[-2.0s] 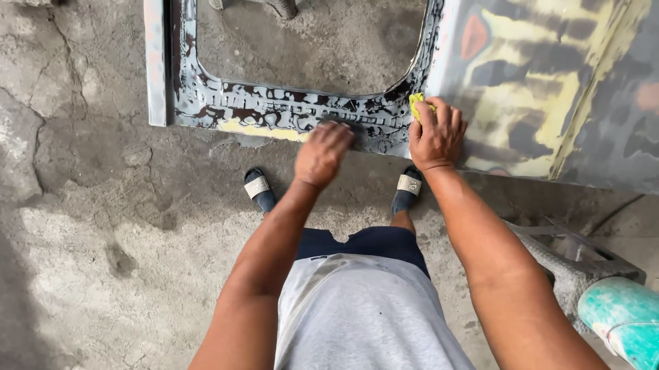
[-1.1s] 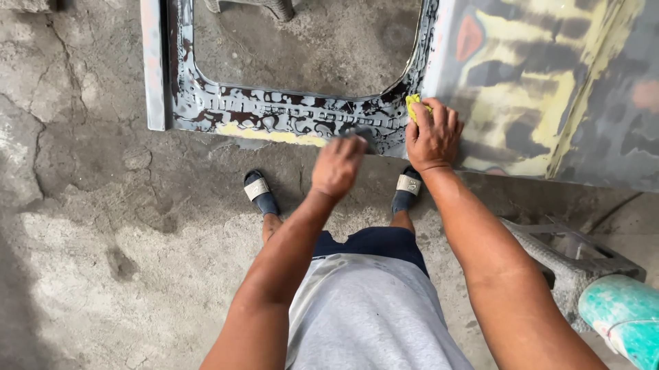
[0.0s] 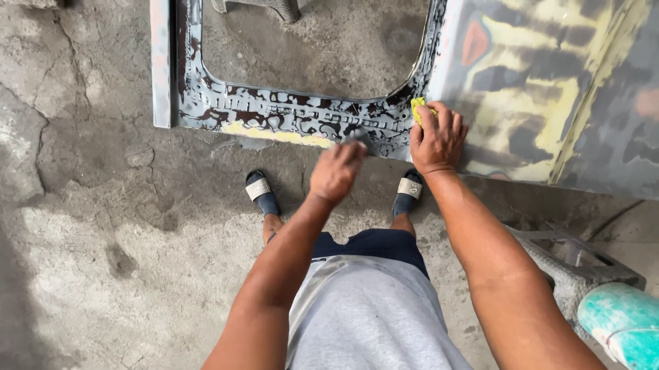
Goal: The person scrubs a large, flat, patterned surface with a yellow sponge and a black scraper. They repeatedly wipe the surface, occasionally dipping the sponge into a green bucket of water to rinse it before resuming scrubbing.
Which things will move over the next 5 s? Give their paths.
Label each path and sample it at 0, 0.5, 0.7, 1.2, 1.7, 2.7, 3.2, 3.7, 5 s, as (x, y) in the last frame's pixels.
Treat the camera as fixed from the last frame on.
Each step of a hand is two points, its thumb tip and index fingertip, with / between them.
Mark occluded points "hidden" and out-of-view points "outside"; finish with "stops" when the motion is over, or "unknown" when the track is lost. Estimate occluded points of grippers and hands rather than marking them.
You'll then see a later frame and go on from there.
black sanding block: (356, 142) (349, 148) (326, 133) (345, 144) (302, 128) (317, 141) (275, 111) (297, 105) (326, 144)
yellow and gray wiping rag: (420, 108) (422, 108) (420, 108) (420, 108) (419, 108) (365, 118) (360, 116) (356, 117) (405, 114)
left hand: (342, 151)/(351, 136) (341, 163)/(360, 148) (321, 149)/(328, 135) (329, 153)/(345, 143) (306, 140)/(318, 125) (312, 161)/(324, 147) (280, 124)/(282, 108) (305, 119)/(302, 100) (319, 163)/(328, 144)
right hand: (416, 124)/(419, 107) (418, 123)/(419, 107) (416, 125)/(419, 108) (416, 123)/(419, 107) (415, 124)/(418, 107) (367, 141)/(360, 124) (356, 137)/(350, 119) (353, 141)/(347, 122) (404, 122)/(407, 109)

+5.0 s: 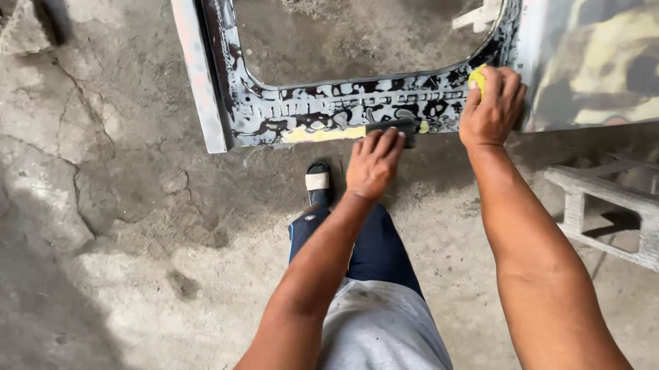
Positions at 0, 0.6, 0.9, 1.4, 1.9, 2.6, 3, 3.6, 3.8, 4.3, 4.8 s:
black sanding block: (391, 133) (383, 128) (399, 132) (405, 137) (397, 135) (312, 139) (321, 134) (389, 129) (339, 127) (318, 133) (334, 129)
yellow and gray wiping rag: (479, 79) (466, 72) (460, 76) (453, 76) (452, 78) (452, 82) (451, 82) (448, 83) (451, 82) (448, 85) (447, 86)
left hand: (387, 154)/(395, 132) (377, 149)/(389, 127) (395, 153)/(410, 130) (395, 161)/(407, 136) (386, 154)/(400, 133) (329, 151)/(330, 134) (334, 150)/(339, 127) (383, 151)/(398, 133) (341, 146)/(347, 123) (328, 150)/(325, 131) (343, 144)/(340, 130)
right hand: (477, 89)/(482, 73) (461, 86)/(467, 67) (455, 88)/(461, 70) (448, 84)/(457, 65) (447, 85)/(458, 67) (445, 87)/(457, 66) (443, 89)/(456, 67) (442, 88)/(454, 67) (442, 86)/(456, 67) (439, 90)/(453, 71) (438, 90)/(451, 72)

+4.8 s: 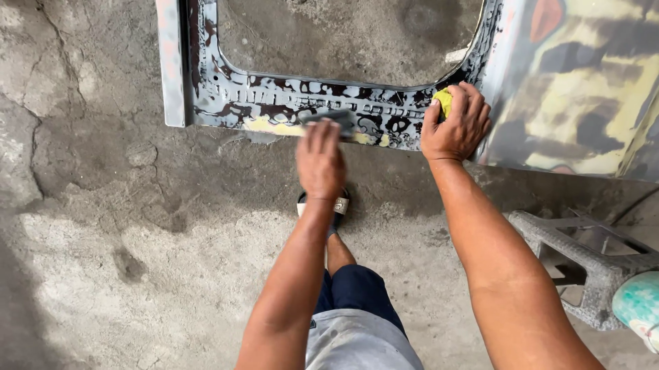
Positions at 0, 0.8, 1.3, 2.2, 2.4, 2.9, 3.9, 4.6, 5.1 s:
black sanding block: (327, 122) (314, 116) (329, 125) (328, 127) (385, 148) (370, 149) (373, 155) (339, 147) (333, 140)
left hand: (333, 139)/(333, 124) (321, 132)/(319, 115) (329, 143)/(338, 125) (334, 150)/(334, 128) (371, 168)/(390, 148) (368, 173)/(379, 153) (374, 178)/(383, 158) (336, 163)/(345, 145) (333, 160)/(341, 141)

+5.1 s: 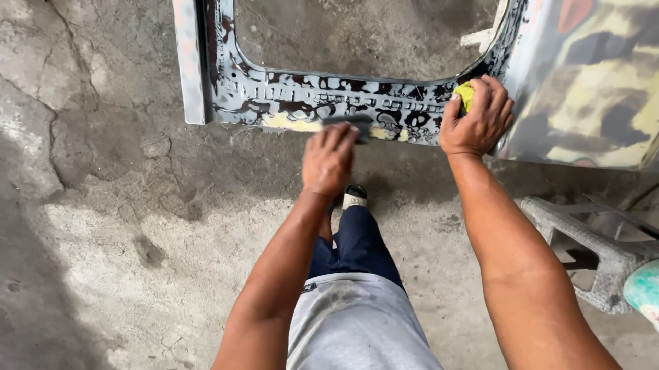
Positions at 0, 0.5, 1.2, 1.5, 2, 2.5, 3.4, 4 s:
black sanding block: (347, 128) (367, 135) (313, 125) (388, 137) (346, 124) (298, 137) (423, 208) (543, 274)
yellow and gray wiping rag: (465, 95) (457, 96) (455, 98) (454, 99) (459, 99) (318, 110) (464, 213) (611, 308)
left hand: (347, 150)/(355, 129) (365, 156)/(373, 135) (318, 142)/(318, 125) (381, 160)/(394, 142) (341, 149)/(356, 125) (303, 143)/(299, 129) (435, 197)/(439, 188) (549, 275)/(550, 268)
right hand: (457, 99)/(473, 79) (449, 97)/(465, 81) (446, 98)/(463, 83) (445, 99)/(461, 84) (451, 101)/(466, 85) (323, 123)/(309, 111) (466, 216)/(476, 206) (646, 325)/(626, 307)

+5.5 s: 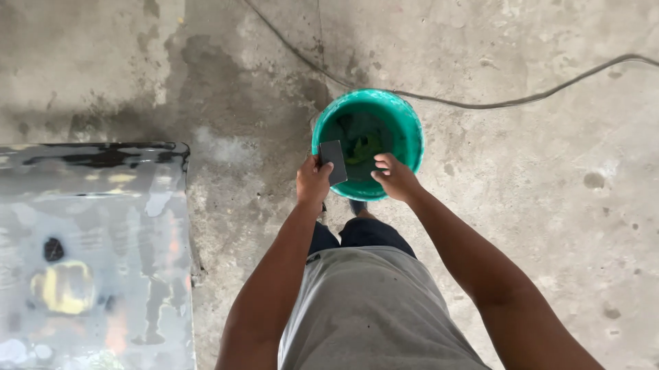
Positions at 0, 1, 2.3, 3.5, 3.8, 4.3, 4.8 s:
black sanding block: (333, 161) (347, 142) (363, 155) (377, 139) (364, 147) (366, 149) (379, 163)
yellow and gray wiping rag: (361, 149) (371, 165) (391, 164) (390, 142) (383, 140) (391, 141) (394, 163)
left hand: (330, 164)/(328, 157) (347, 147)/(342, 142) (363, 158)/(356, 153) (381, 145)/(379, 142) (364, 150)/(355, 145) (364, 152)/(355, 145) (389, 168)/(392, 162)
right hand: (374, 173)/(378, 157) (378, 170)/(375, 171) (391, 165)/(393, 153) (391, 117)/(399, 114) (380, 136)/(398, 121) (397, 146)/(399, 139) (388, 159)/(399, 142)

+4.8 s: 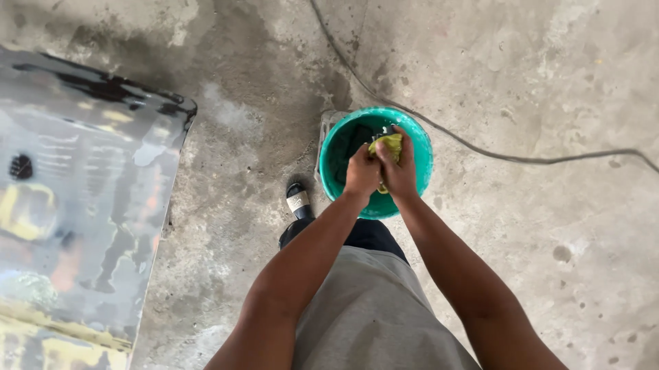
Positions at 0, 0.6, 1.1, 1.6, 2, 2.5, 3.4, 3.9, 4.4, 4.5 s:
black sanding block: (369, 152) (355, 171) (249, 231) (169, 316) (178, 312) (173, 300) (154, 289) (145, 284) (113, 298) (88, 307)
yellow and gray wiping rag: (386, 148) (372, 175) (261, 222) (143, 312) (139, 290) (113, 282) (56, 261) (34, 264) (65, 255) (36, 253)
left hand: (378, 158)/(381, 152) (363, 180)/(358, 172) (251, 237)/(248, 229) (169, 319)/(168, 317) (177, 314)/(178, 312) (172, 303)/(173, 302) (154, 292)/(156, 290) (145, 288)/(146, 285) (116, 298)/(110, 300) (88, 304)/(79, 308)
right hand: (380, 143)/(393, 127) (378, 156)/(371, 151) (245, 210)/(248, 200) (124, 316)/(122, 301) (157, 298)/(128, 291) (128, 290)/(108, 285) (67, 259)/(49, 263) (36, 269)/(23, 258) (85, 254)/(50, 254) (56, 257)/(17, 247)

